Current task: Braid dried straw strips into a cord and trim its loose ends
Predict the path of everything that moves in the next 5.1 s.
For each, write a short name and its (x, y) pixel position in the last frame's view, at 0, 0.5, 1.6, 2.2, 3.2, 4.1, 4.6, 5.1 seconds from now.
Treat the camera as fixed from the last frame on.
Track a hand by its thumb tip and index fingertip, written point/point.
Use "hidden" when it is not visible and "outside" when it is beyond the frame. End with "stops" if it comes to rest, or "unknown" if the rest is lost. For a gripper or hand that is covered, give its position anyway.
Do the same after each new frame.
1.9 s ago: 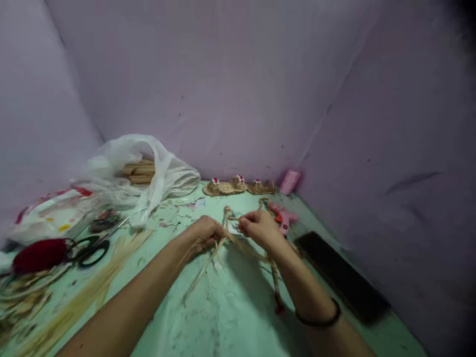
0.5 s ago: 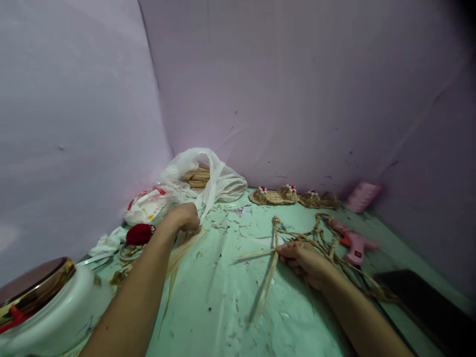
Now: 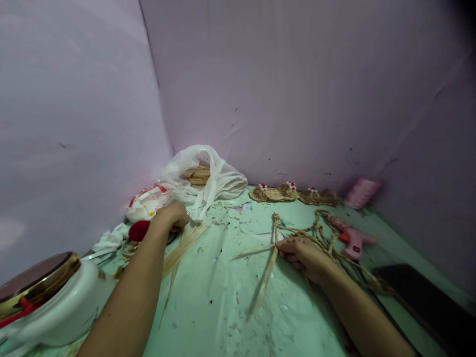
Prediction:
dried straw strip: (173, 256) hidden (238, 257) (241, 253) (254, 283) (331, 294) (309, 308) (310, 310)

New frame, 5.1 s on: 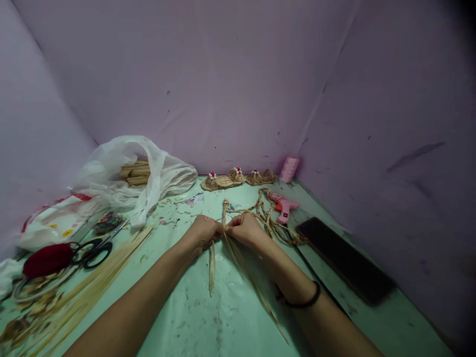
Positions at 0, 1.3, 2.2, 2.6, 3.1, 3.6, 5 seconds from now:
left hand: (222, 233)/(219, 234) (220, 234)/(220, 235) (222, 231)/(226, 235) (224, 235)/(220, 238) (222, 235)/(219, 236) (222, 235)/(221, 236) (224, 240)/(222, 243)
right hand: (229, 233)/(229, 235) (224, 232)/(226, 236) (226, 232)/(228, 235) (227, 236)/(224, 239) (224, 241)/(222, 244) (228, 227)/(227, 232) (227, 240)/(227, 243)

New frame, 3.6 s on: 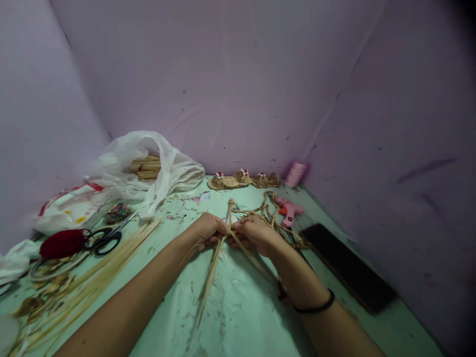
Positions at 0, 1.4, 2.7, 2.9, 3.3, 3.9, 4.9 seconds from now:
left hand: (228, 232)/(227, 234) (230, 238)/(228, 241) (229, 237)/(224, 237) (228, 234)/(224, 235) (228, 233)/(221, 233) (218, 240)/(215, 246) (223, 240)/(219, 241)
right hand: (234, 226)/(233, 230) (232, 238)/(232, 241) (228, 233)/(232, 237) (229, 234)/(229, 237) (229, 231)/(230, 236) (226, 237)/(226, 240) (230, 240)/(227, 242)

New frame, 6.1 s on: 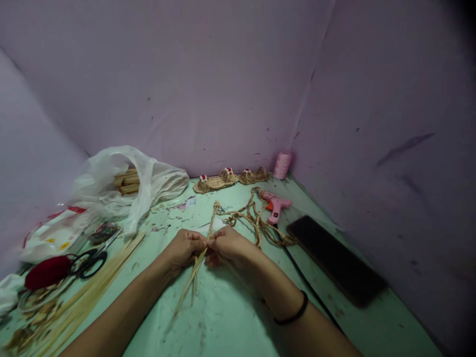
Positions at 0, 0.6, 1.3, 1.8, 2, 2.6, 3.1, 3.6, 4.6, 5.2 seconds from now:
left hand: (208, 245)/(207, 251) (208, 260)/(206, 264) (208, 250)/(208, 255) (211, 252)/(204, 255) (209, 252)/(204, 256) (206, 255)/(204, 259) (212, 264)/(210, 274) (211, 255)/(209, 262) (206, 255)/(201, 257) (201, 258)/(203, 261)
right hand: (210, 245)/(209, 249) (208, 246)/(208, 247) (211, 250)/(212, 250) (217, 255)/(216, 255) (211, 261)/(212, 260) (210, 247)/(215, 253) (208, 254)/(210, 255) (207, 257)/(211, 257) (213, 245)/(211, 252) (209, 253)/(212, 256)

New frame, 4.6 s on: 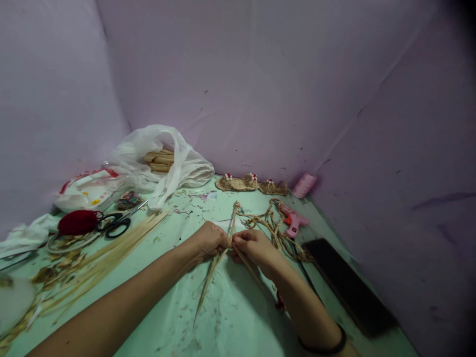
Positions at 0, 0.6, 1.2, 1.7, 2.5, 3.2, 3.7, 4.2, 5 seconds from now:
long thin straw strip: hidden hidden hidden hidden (133, 242) (162, 240) (154, 259) (182, 275) (149, 254)
left hand: (231, 246)/(226, 247) (224, 247)/(226, 250) (231, 259)/(228, 265) (224, 251)/(225, 254) (157, 221)/(158, 220) (200, 223)/(198, 228) (178, 240)/(177, 244) (222, 244)/(218, 249) (194, 213)/(191, 217)
right hand: (236, 239)/(234, 245) (231, 245)/(234, 249) (234, 248)/(233, 248) (230, 251)/(232, 253) stops

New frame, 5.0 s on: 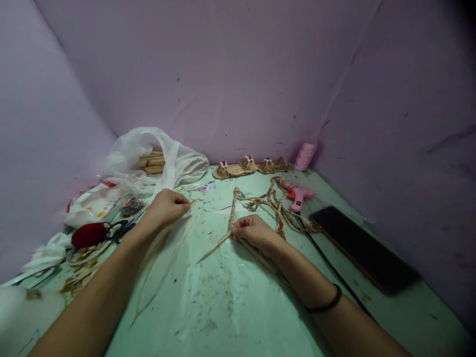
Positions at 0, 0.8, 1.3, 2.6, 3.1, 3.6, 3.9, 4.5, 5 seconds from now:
long thin straw strip: (155, 253) (173, 258) (199, 258) (210, 273) (208, 273) (210, 280) (204, 275) (247, 289) (262, 284)
left hand: (191, 207)/(191, 212) (207, 228)/(205, 234) (228, 230)/(219, 242) (229, 234)/(229, 237) (230, 232)/(229, 233) (228, 237)/(229, 241) (228, 238)/(228, 242) (233, 238)/(224, 236) (237, 236)/(227, 237)

